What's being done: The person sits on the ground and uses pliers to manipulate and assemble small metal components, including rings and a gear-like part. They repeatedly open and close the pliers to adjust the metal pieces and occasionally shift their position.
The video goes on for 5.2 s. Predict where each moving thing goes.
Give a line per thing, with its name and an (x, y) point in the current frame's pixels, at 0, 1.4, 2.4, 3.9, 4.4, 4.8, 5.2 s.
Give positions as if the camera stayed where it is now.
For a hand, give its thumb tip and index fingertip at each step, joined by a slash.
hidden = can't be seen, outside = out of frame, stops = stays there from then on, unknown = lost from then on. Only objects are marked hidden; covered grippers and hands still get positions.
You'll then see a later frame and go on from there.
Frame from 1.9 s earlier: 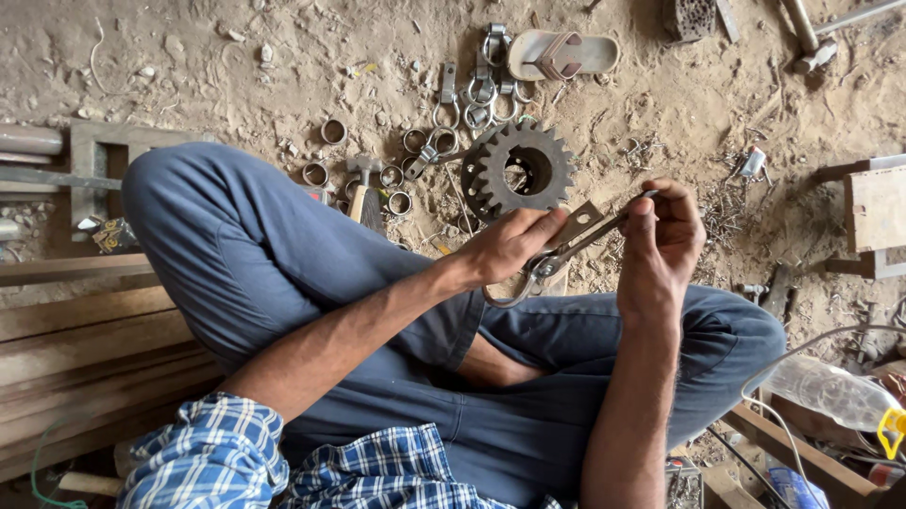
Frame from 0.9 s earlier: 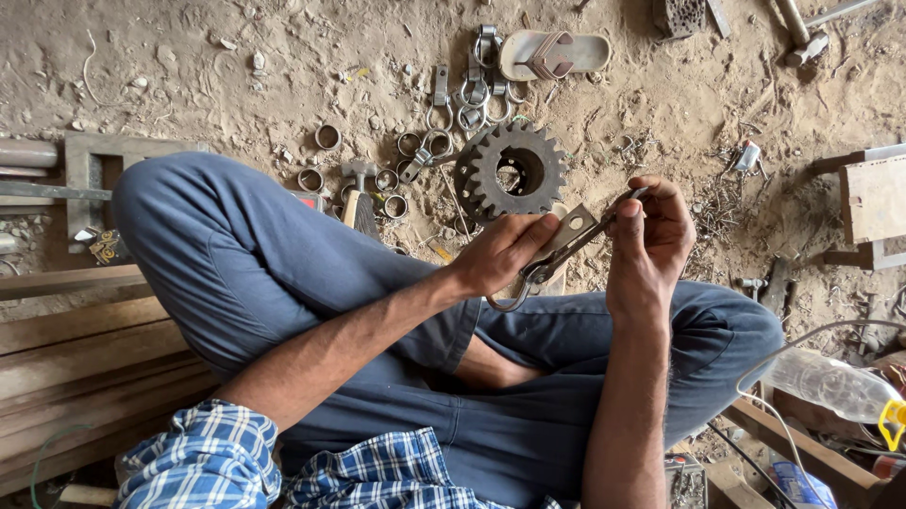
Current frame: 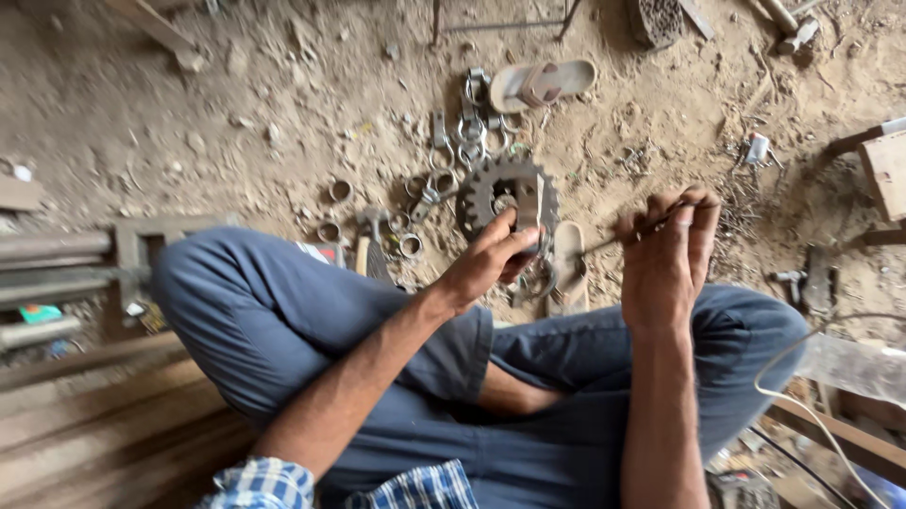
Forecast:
metal ring and bracket assembly: (529, 233) (493, 180) (526, 215) (546, 209) (545, 209) (498, 174) (489, 171)
left hand: (534, 226)/(537, 236) (491, 188)/(508, 188) (500, 204)/(503, 233) (538, 238)/(546, 206) (529, 236)/(531, 216) (492, 193)/(496, 178) (480, 188)/(481, 172)
right hand: (681, 210)/(677, 202) (555, 227)/(568, 209) (558, 236)/(561, 225) (577, 218)/(566, 202) (553, 233)/(568, 195) (599, 224)/(585, 203) (588, 217)/(586, 202)

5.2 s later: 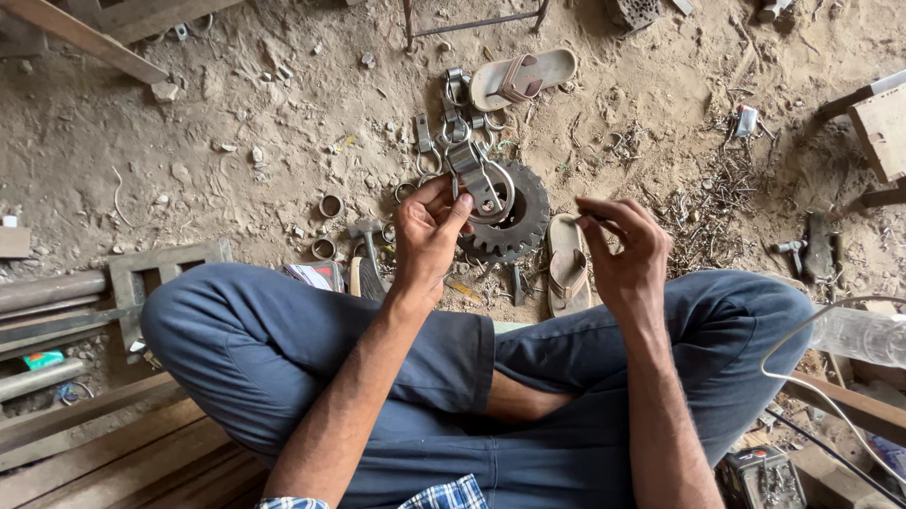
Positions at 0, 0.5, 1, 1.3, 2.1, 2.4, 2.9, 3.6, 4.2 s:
metal ring and bracket assembly: (477, 181) (485, 184) (486, 184) (487, 186) (487, 185) (485, 186) (446, 214) (453, 208) (447, 195)
left hand: (469, 198)/(469, 182) (477, 204)/(476, 190) (477, 204)/(478, 187) (477, 205)/(478, 190) (477, 205)/(479, 190) (478, 205)/(479, 190) (433, 211)/(440, 198) (463, 212)/(455, 185) (467, 195)/(447, 182)
right hand: (582, 217)/(579, 203) (546, 233)/(546, 215) (550, 230)/(549, 216) (552, 230)/(551, 214) (542, 232)/(541, 219) (537, 236)/(541, 219) (568, 247)/(583, 208) (523, 242)/(516, 237) (477, 209)/(474, 210)

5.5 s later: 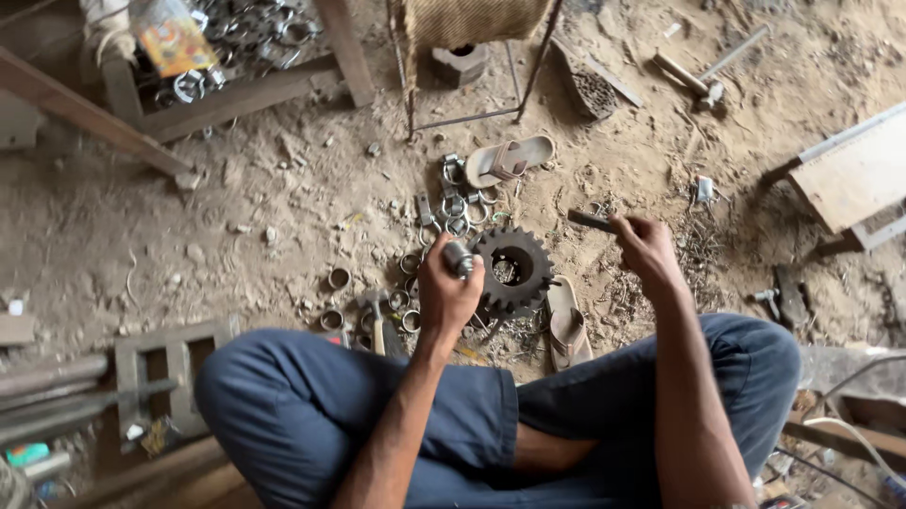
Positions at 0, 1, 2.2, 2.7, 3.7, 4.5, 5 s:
metal ring and bracket assembly: (459, 259) (493, 278) (471, 269) (487, 258) (457, 262) stops
flat steel chisel: (593, 222) (522, 283) (603, 257) (563, 265) (495, 271) stops
left hand: (479, 257)/(466, 263) (528, 299)/(472, 263) (466, 239)/(471, 262) (514, 258)/(496, 256) (479, 259)/(473, 258) stops
right hand: (616, 221)/(607, 221) (535, 301)/(526, 281) (628, 257)/(633, 243) (588, 269)/(589, 255) (497, 301)/(505, 284) (554, 291)/(563, 265) (575, 273)/(577, 268)

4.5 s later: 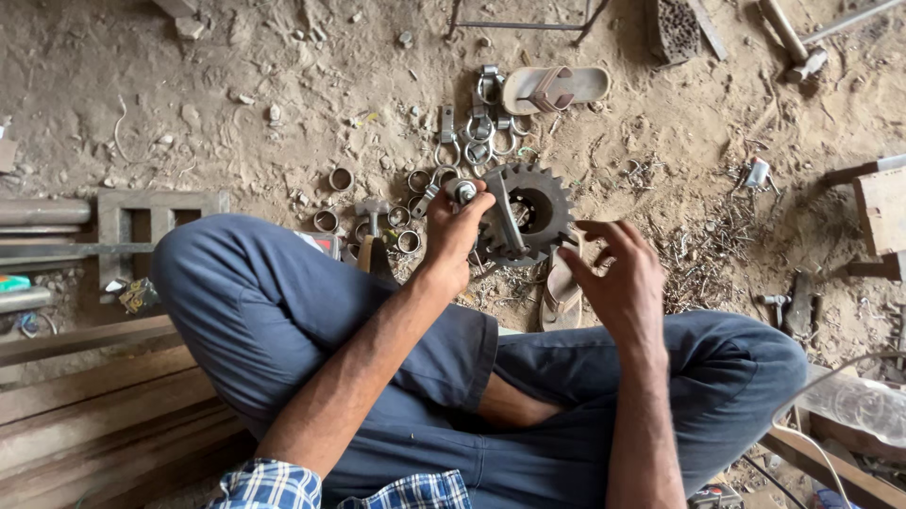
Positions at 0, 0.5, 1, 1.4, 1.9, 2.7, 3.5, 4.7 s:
metal ring and bracket assembly: (462, 192) (464, 188) (516, 205) (525, 217) (524, 221) (528, 236) (551, 258) (545, 259)
open-ended wrench: (563, 238) (573, 238) (632, 223) (588, 218) (575, 223) (593, 239) (592, 262) (611, 272)
left hand: (489, 201)/(482, 192) (491, 196)/(478, 189) (544, 225)/(525, 203) (564, 260)/(537, 191) (563, 255)/(531, 198) (562, 269)/(540, 213) (556, 291)/(560, 239) (541, 294)/(546, 257)
right hand: (562, 251)/(581, 225) (592, 237)/(595, 231) (681, 223)/(682, 218) (630, 225)/(626, 222) (614, 229)/(605, 225) (631, 236)/(631, 222) (688, 241)/(667, 244) (725, 250)/(719, 270)

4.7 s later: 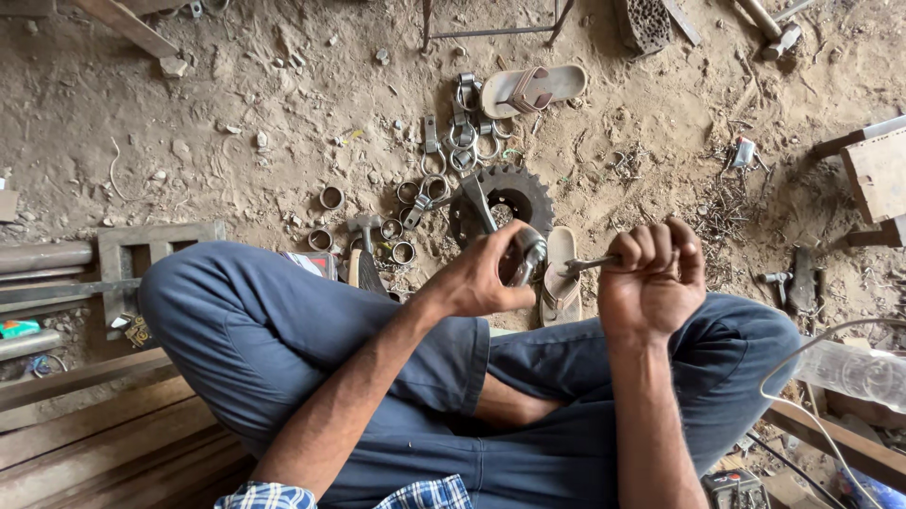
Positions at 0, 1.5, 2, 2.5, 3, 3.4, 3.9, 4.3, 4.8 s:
metal ring and bracket assembly: (527, 256) hidden (541, 306) (556, 298) (553, 300) (551, 301) (556, 298) (556, 298) (550, 309)
open-ended wrench: (592, 263) hidden hidden (588, 301) (584, 302) (581, 303) (577, 305) (584, 302) hidden
left hand: (526, 291)/(528, 254) (512, 353)/(515, 307) (539, 333)/(535, 289) (550, 332)/(550, 287) (541, 335)/(540, 296) (546, 325)/(548, 282) (547, 325)/(549, 287) (547, 326)/(552, 285) (548, 327)/(559, 263)
right hand: (700, 231)/(696, 251) (510, 318)/(521, 329) (591, 263)/(586, 296) (679, 229)/(669, 260) (544, 310)/(549, 327) (612, 264)/(607, 297) (651, 245)/(640, 278) (672, 239)/(657, 267) (589, 263)/(573, 291)

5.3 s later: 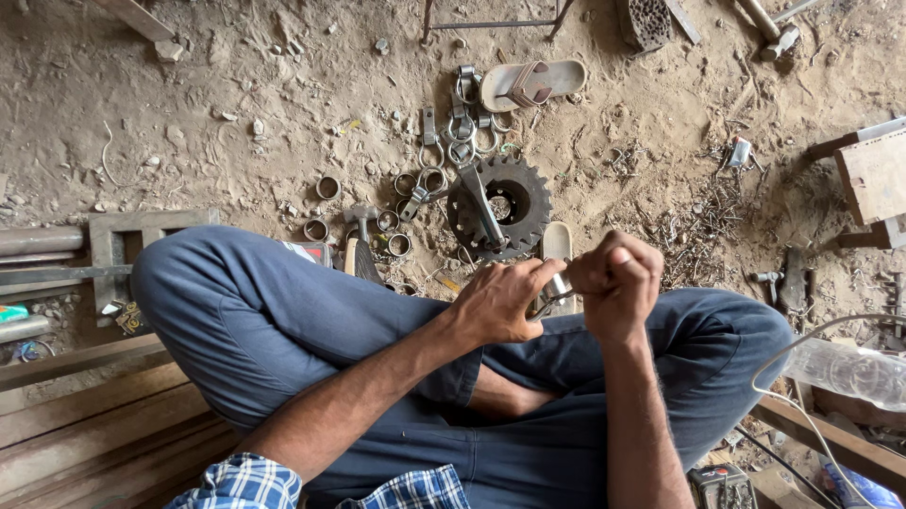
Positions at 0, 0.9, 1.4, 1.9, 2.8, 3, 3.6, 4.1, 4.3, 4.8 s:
metal ring and bracket assembly: (553, 288) (534, 306) (541, 295) (558, 290) (549, 275) (548, 272) (555, 289) stops
left hand: (538, 313)/(562, 260) (535, 322)/(540, 291) (542, 319)/(551, 260) (555, 322)/(570, 267) (550, 319)/(551, 274) (547, 313)/(554, 270) (548, 317)/(563, 268) (544, 312)/(563, 269) (539, 314)/(555, 272) (538, 315)/(564, 249)
right hand: (624, 250)/(606, 281) (548, 287)/(561, 308) (587, 265)/(576, 295) (679, 224)/(676, 253) (527, 304)/(533, 318) (572, 282)/(564, 307) (689, 232)/(676, 265) (669, 238)/(649, 266) (656, 247)/(633, 281) (627, 246)/(608, 279)

